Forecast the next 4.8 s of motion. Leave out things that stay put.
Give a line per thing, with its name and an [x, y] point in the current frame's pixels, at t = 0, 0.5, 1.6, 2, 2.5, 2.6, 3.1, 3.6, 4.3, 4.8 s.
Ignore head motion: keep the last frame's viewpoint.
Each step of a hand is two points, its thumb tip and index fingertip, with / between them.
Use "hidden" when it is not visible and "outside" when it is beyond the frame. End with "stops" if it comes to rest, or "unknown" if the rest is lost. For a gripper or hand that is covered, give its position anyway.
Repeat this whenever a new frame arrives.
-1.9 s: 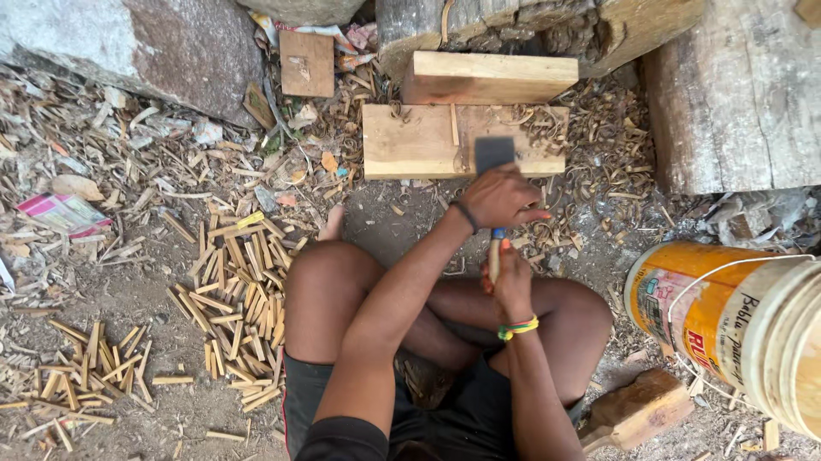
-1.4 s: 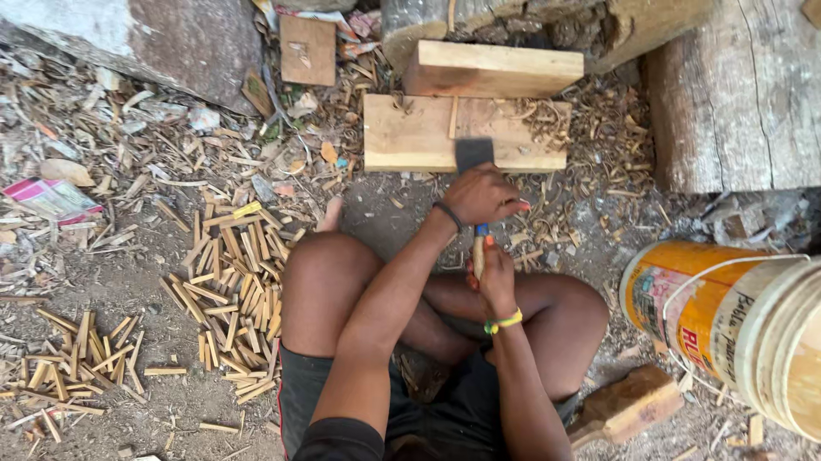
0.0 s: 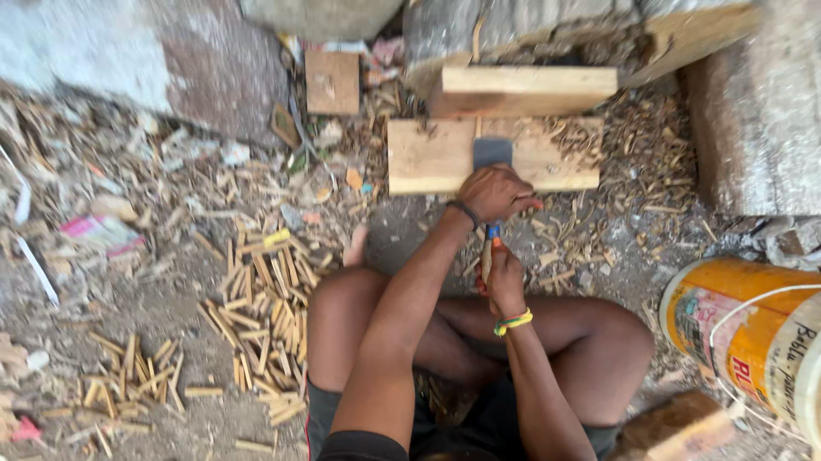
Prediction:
wide-bladed chisel with wooden handle: [493, 211] [487, 203] [543, 240] [526, 240] [500, 240] [498, 238] [495, 234] [496, 216] [596, 206] [624, 255]
small wooden stick: [478, 129] hidden [476, 149] [480, 152] [482, 147] stops
left hand: [539, 208]/[523, 202] [538, 202]/[524, 195] [479, 174]/[485, 144] [500, 187]/[487, 135] [543, 235]/[535, 226] [542, 230]/[530, 225] [540, 221]/[527, 217] [544, 206]/[526, 205] [509, 167]/[490, 145] [479, 153]/[466, 147]
right hand: [500, 242]/[483, 259] [498, 235]/[479, 251] [547, 274]/[526, 284] [533, 271]/[514, 282] [512, 267]/[496, 284] [512, 268]/[493, 284] [507, 265]/[490, 280] [506, 248]/[490, 266] [590, 243]/[557, 246] [617, 295]/[582, 295]

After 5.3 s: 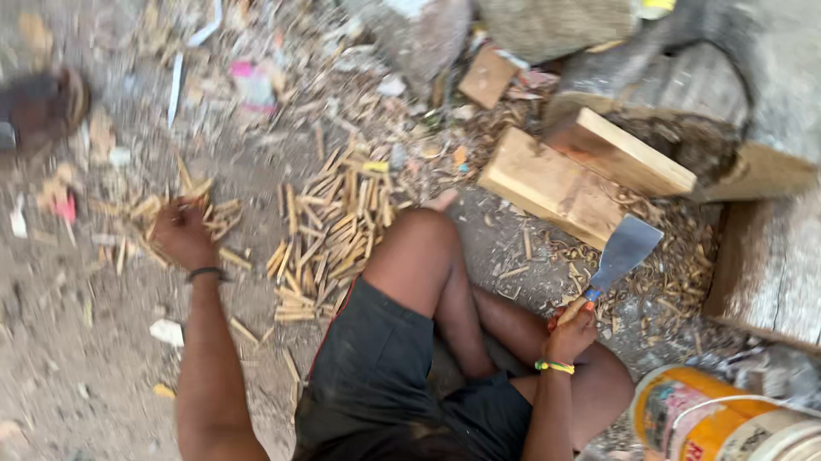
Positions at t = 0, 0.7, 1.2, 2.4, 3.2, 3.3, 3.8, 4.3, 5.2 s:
wide-bladed chisel with wooden handle: [603, 278] [595, 262] [576, 262] [589, 280] [580, 280] [577, 280] [549, 275] [537, 268] [527, 262]
small wooden stick: hidden hidden [291, 213] [547, 196] [553, 179] stops
left hand: [196, 203]/[187, 201] [285, 219]/[268, 218] [294, 222]/[283, 219] [548, 189]/[552, 192] [544, 203]/[551, 189] [543, 202]/[550, 189] [576, 256]/[589, 222] [580, 288]/[564, 280] [572, 270]/[558, 266]
right hand: [593, 308]/[573, 308] [587, 286]/[568, 290] [571, 287]/[556, 289] [578, 302]/[558, 298] [569, 302]/[550, 301] [567, 302]/[548, 301] [547, 302]/[526, 306] [539, 299]/[518, 303] [521, 294]/[504, 299]

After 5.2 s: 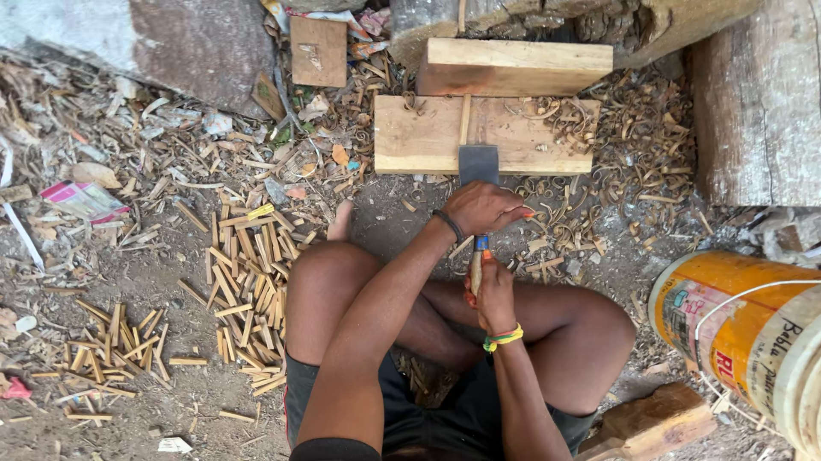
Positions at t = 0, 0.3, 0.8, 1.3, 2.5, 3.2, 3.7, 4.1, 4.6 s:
wide-bladed chisel with wooden handle: [480, 222] [481, 202] [485, 176] [546, 219] [515, 223] [492, 226] [488, 222] [488, 219] [490, 210]
left hand: [529, 215]/[517, 212] [530, 200]/[518, 197] [536, 178]/[526, 168] [471, 156]/[463, 126] [489, 166]/[476, 111] [544, 231]/[534, 214] [540, 211]/[530, 201] [538, 207]/[522, 203] [540, 198]/[526, 194]
right hand: [488, 257]/[472, 271] [490, 238]/[472, 255] [500, 202]/[474, 217] [555, 248]/[525, 258] [521, 254]/[503, 268] [505, 257]/[487, 274] [500, 253]/[481, 272] [496, 252]/[479, 268] [497, 246]/[480, 258]

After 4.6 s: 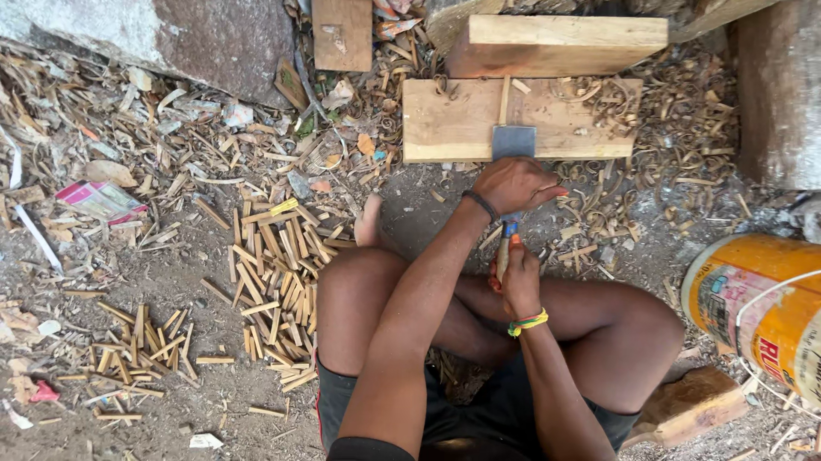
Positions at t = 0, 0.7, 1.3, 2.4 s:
wide-bladed chisel with wooden handle: [511, 206] [515, 174] [569, 223] [518, 225]
small wooden stick: [504, 102] [497, 107] [491, 112] [499, 121]
left hand: [564, 193]/[549, 189] [568, 164]/[552, 160] [499, 147]/[488, 115] [568, 224]/[570, 195]
right hand: [517, 242]/[500, 254] [519, 204]/[497, 222] [575, 252]/[549, 262] [528, 256]/[512, 272]

